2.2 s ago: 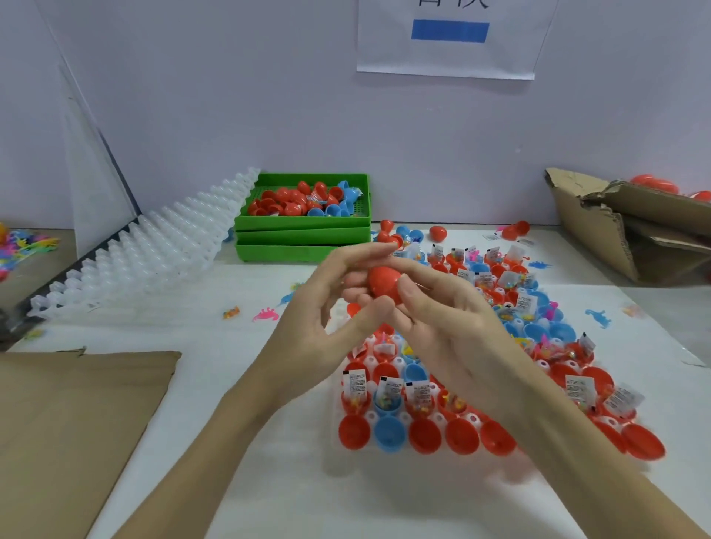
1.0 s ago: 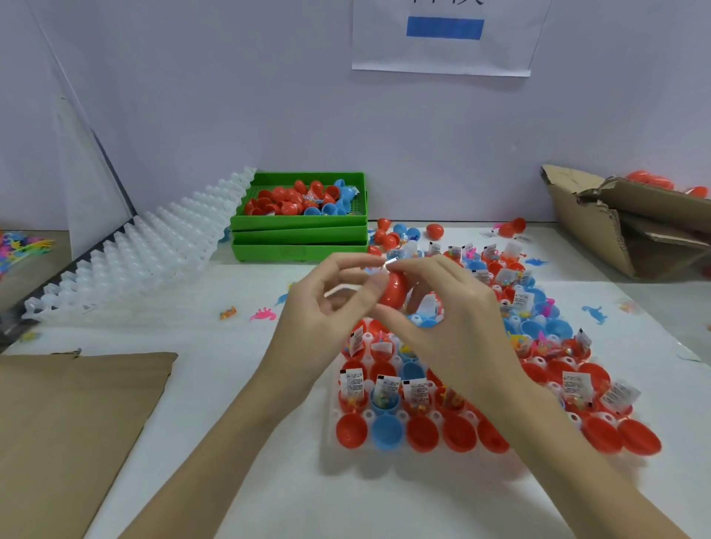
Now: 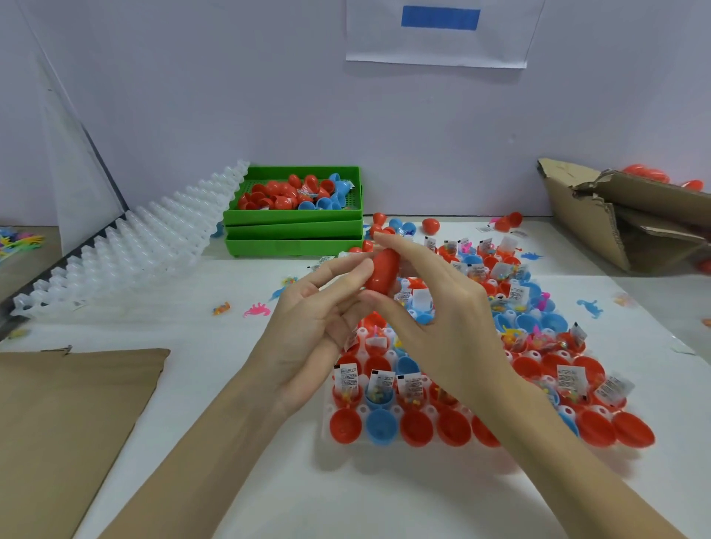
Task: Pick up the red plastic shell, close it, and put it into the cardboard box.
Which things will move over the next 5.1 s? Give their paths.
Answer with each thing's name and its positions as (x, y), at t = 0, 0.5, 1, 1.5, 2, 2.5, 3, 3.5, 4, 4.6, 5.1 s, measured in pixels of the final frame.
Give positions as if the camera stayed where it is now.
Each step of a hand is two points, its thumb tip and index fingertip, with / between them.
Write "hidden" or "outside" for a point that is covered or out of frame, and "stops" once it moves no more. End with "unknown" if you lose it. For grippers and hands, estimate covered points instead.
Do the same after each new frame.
left hand: (364, 263)/(377, 253) (389, 284)/(375, 256) (373, 272)/(380, 267) (383, 273)/(388, 274) (352, 261)/(399, 278) (358, 255)/(382, 238) (351, 260)/(377, 253) (355, 267)/(384, 262) (365, 263)/(392, 256) (359, 259)/(392, 265) (356, 259)/(361, 255)
right hand: (366, 293)/(384, 235) (376, 293)/(396, 243) (366, 292)/(389, 241) (371, 297)/(387, 247) (371, 282)/(385, 231) (374, 276)/(381, 219) (368, 283)/(387, 220) (372, 280)/(380, 234) (366, 291)/(383, 231) (375, 285)/(384, 234) (376, 282)/(383, 229)

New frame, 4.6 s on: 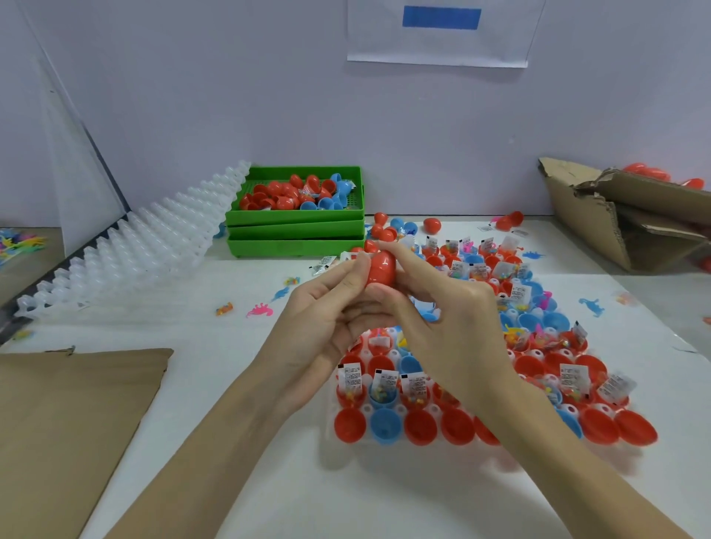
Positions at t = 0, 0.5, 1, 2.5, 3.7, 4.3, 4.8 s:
red plastic egg shell: (380, 269) (384, 262) (584, 143) hidden hidden hidden hidden
red plastic egg shell: (352, 353) (352, 353) (352, 353) (352, 353) (348, 350) (346, 327) (370, 320)
left hand: (363, 259)/(395, 265) (359, 259)/(364, 255) (331, 254)/(362, 284) (339, 328)/(342, 330) (346, 357)/(330, 358) (333, 328)/(330, 332) (356, 320)/(356, 316)
right hand: (379, 285)/(387, 234) (379, 282)/(386, 229) (566, 144)/(563, 146) (413, 288)/(404, 289) (390, 313)/(376, 317) (400, 301)/(385, 292) (393, 281)/(385, 270)

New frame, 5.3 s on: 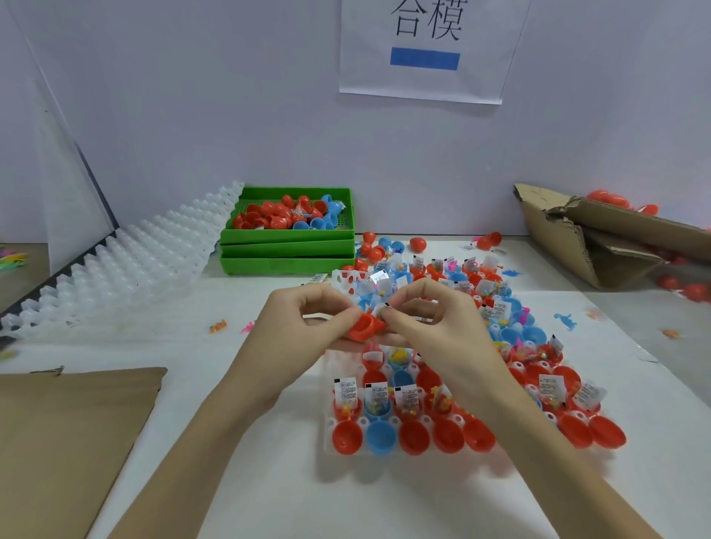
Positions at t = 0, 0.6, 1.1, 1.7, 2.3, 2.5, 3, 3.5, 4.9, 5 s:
red plastic egg shell: (366, 325) (368, 301) (365, 301) (357, 296) (361, 289) (361, 288) (356, 298) (364, 286) (372, 289) (373, 289)
left hand: (359, 312)/(359, 312) (371, 308)/(368, 279) (377, 308)/(376, 286) (365, 297)/(360, 286) (363, 290)/(362, 269) (367, 291)/(365, 257) (360, 301)/(361, 297) (365, 296)/(368, 262) (375, 309)/(364, 270) (374, 307)/(362, 272)
right hand: (381, 311)/(388, 307) (386, 298)/(379, 295) (384, 310)/(372, 294) (372, 303)/(380, 278) (383, 294)/(373, 268) (379, 295)/(371, 273) (373, 302)/(371, 280) (377, 300)/(376, 269) (393, 288)/(380, 262) (385, 294)/(381, 261)

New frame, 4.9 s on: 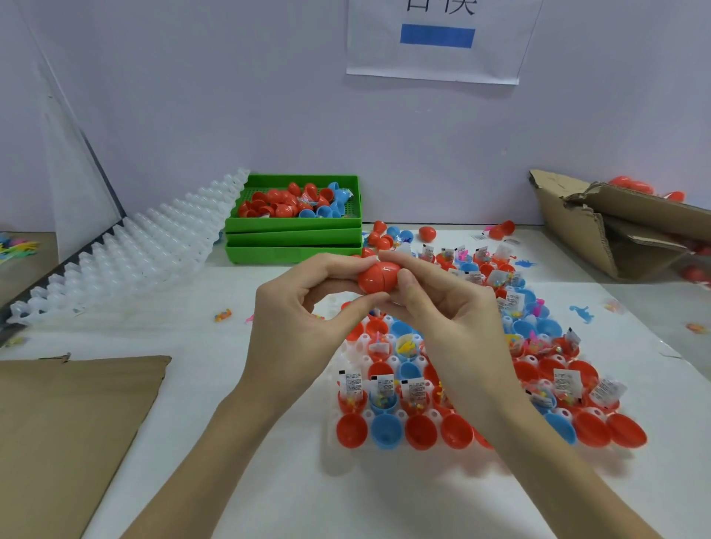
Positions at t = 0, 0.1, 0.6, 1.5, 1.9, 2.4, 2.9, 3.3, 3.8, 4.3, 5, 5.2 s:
left hand: (382, 299)/(371, 258) (381, 297)/(368, 260) (385, 298)/(373, 259) (382, 296)/(372, 263) (375, 303)/(370, 271) (391, 295)/(380, 253) (385, 289)/(376, 257) (379, 285)/(370, 252) (381, 289)/(371, 239) (367, 286)/(362, 236) (385, 305)/(389, 269) (386, 303)/(389, 270)
right hand: (401, 277)/(387, 250) (392, 283)/(389, 249) (408, 277)/(394, 254) (375, 294)/(374, 267) (378, 296)/(374, 279) (410, 276)/(400, 252) (407, 278)/(399, 252) (400, 282)/(392, 252) (394, 283)/(391, 251) (403, 274)/(376, 253) (401, 274)/(347, 285) (402, 273)/(354, 281)

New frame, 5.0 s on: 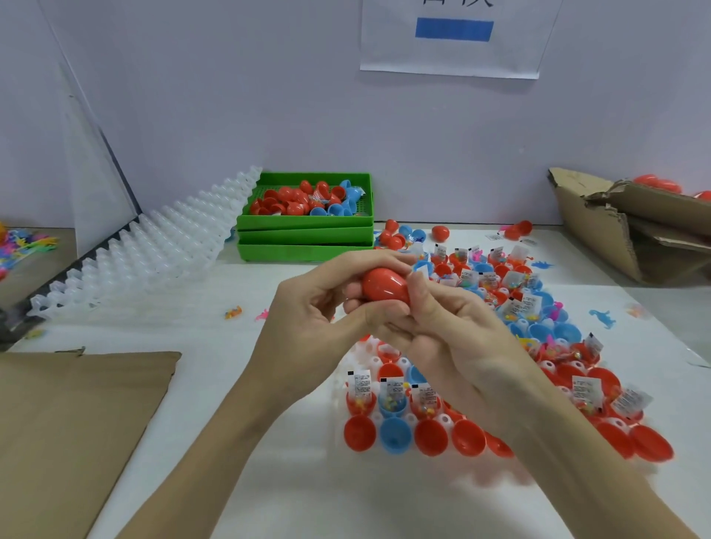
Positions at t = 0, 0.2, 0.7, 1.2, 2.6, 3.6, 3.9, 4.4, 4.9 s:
red plastic egg shell: (386, 287) (389, 289) (390, 288) (389, 286) (548, 148) hidden hidden hidden hidden
red plastic egg shell: (386, 323) (386, 323) (386, 323) (386, 323) (386, 323) (386, 323) (383, 318) (373, 302) (385, 279)
left hand: (395, 306)/(400, 269) (397, 304)/(401, 270) (410, 298)/(398, 268) (401, 296)/(407, 262) (315, 256)/(336, 284) (360, 326)/(387, 324) (372, 327)/(382, 322) (379, 317)/(377, 308) (395, 292)/(377, 277)
right hand: (413, 275)/(357, 285) (414, 273)/(364, 281) (405, 275)/(357, 282) (409, 282)/(369, 279) (547, 148)/(526, 151) (427, 285)/(415, 282) (424, 290)/(410, 291) (425, 280)/(422, 259) (414, 274)/(402, 255)

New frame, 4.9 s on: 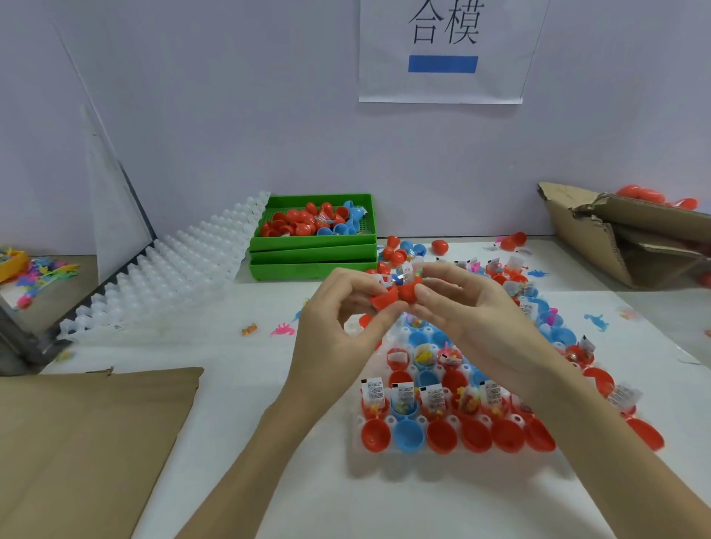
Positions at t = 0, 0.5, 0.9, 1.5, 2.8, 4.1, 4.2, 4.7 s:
red plastic egg shell: (397, 293) (387, 287) (392, 296) (386, 296) (388, 288) (386, 308) stops
left hand: (402, 305)/(385, 291) (381, 296)/(375, 257) (395, 313)/(386, 267) (380, 299)/(382, 279) (389, 304)/(380, 268) (403, 322)/(405, 283) (411, 323)/(400, 285) (397, 315)/(399, 286)
right hand: (419, 287)/(407, 270) (405, 304)/(404, 275) (399, 318)/(396, 288) (391, 311)/(397, 279) (407, 293)/(394, 265) (390, 299)/(352, 312) (395, 303)/(351, 308) (397, 295)/(362, 301)

